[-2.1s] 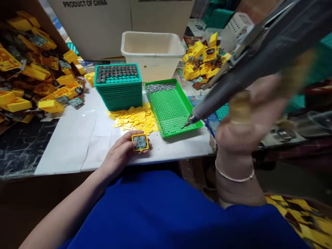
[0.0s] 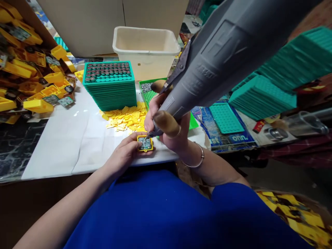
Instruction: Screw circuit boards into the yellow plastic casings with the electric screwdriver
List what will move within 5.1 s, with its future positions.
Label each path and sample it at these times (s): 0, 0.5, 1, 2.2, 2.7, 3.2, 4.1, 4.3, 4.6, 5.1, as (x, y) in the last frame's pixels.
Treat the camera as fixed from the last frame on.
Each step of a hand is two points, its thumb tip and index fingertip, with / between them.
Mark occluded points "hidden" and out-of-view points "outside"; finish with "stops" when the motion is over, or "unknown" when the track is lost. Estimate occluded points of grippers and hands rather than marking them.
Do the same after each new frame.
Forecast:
grey electric screwdriver: hidden (182, 62) (230, 47) (208, 47) stops
yellow plastic casing: (145, 144) (145, 145) (113, 146) (113, 148) (118, 146) (114, 153) (112, 144) (117, 146) (116, 152) (94, 156)
left hand: (144, 144)/(149, 134) (146, 143)/(147, 136) (117, 145)/(118, 142) (113, 151)/(114, 137) (120, 152)/(120, 137) (116, 148)/(117, 143) (122, 149)/(115, 135) unknown

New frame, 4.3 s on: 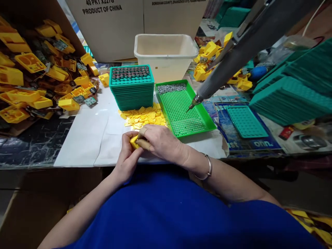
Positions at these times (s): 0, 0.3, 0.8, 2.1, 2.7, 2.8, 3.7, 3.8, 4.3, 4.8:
grey electric screwdriver: (246, 48) (246, 48) (246, 48) (246, 48) (246, 48) (246, 48) (246, 48) (267, 14) (279, 48) (272, 53)
yellow plastic casing: (135, 142) (134, 147) (115, 149) (136, 146) (141, 144) (142, 146) (158, 147) (160, 145) (162, 143) (161, 142)
right hand: (138, 141)/(141, 139) (136, 135)/(140, 134) (121, 121)/(122, 125) (146, 146)/(144, 144) (144, 145)/(146, 143) (144, 145)/(146, 141) (238, 56)/(277, 21) (221, 55)/(238, 33) (224, 72)/(217, 82) (219, 75)/(214, 82)

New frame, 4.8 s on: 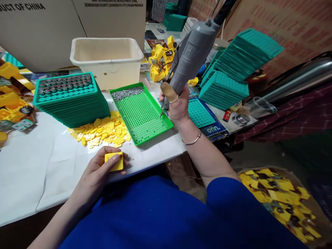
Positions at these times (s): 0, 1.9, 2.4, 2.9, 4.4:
grey electric screwdriver: (189, 61) (160, 73) (183, 83) (170, 51) (170, 51)
yellow plastic casing: (114, 162) (111, 162) outside hidden hidden
yellow plastic casing: outside outside outside (3, 147) (70, 193)
left hand: (123, 154)/(121, 154) (117, 156)/(120, 151) (17, 216)/(36, 213) (9, 154)/(3, 152) (71, 201)/(76, 175)
right hand: (159, 82)/(159, 87) (89, 130)/(102, 132) (147, 91)/(146, 92) unknown

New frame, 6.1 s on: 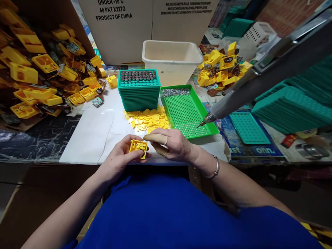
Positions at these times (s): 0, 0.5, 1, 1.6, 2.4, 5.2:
grey electric screwdriver: (270, 73) (270, 73) (270, 73) (270, 73) (270, 73) (299, 70)
yellow plastic casing: (138, 149) (143, 143) (141, 142) (143, 142) (153, 142) (154, 140)
small circuit board: hidden (156, 148) (143, 155) (142, 142) (150, 143) (154, 142)
left hand: (146, 151)/(143, 142) (147, 147)/(147, 135) (145, 146)/(145, 137) (144, 144)/(147, 134) (150, 144)/(152, 135) (160, 140)/(156, 136)
right hand: (153, 144)/(145, 140) (151, 152)/(149, 148) (149, 158)/(146, 157) (145, 142)/(141, 138) (245, 108)/(210, 112) (234, 94)/(218, 82)

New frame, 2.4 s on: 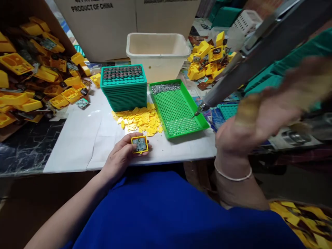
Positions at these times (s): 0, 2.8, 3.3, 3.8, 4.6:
grey electric screwdriver: (257, 59) (277, 59) (244, 43) stops
yellow plastic casing: (140, 145) (142, 143) (135, 142) (133, 145) (129, 140)
left hand: (139, 145)/(142, 135) (149, 141)/(146, 137) (138, 142)/(139, 134) (131, 141)/(134, 135) (137, 149)/(126, 130)
right hand: (229, 103)/(196, 109) (214, 90)/(199, 78) (137, 78)/(129, 80) (128, 77)/(131, 76) (122, 118)/(121, 120)

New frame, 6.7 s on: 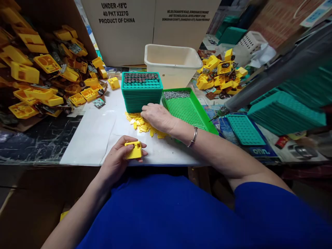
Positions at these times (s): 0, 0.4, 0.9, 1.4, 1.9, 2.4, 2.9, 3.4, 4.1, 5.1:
grey electric screwdriver: (278, 73) (278, 73) (278, 73) (278, 73) (278, 73) (278, 73) (278, 73) (278, 73) (234, 65) (268, 67)
yellow plastic casing: (133, 150) (146, 154) (152, 154) (151, 144) (150, 146) (150, 145) (155, 145) (158, 147) (167, 144) (164, 142)
left hand: (135, 145)/(136, 142) (148, 142)/(155, 141) (157, 140)/(160, 145) (153, 138)/(154, 138) (154, 142)/(154, 139) (154, 140)/(154, 137) (160, 148)/(161, 141) (160, 150)/(162, 143) (175, 141)/(170, 142) (167, 140)/(167, 135)
right hand: (145, 116)/(144, 119) (153, 141)/(149, 143) (161, 137)/(157, 139) (158, 137)/(155, 136) (158, 143)/(156, 144) (160, 146)/(157, 145) (159, 144)/(157, 138) (166, 143)/(166, 135) (192, 92)/(190, 89) (211, 95)/(186, 103)

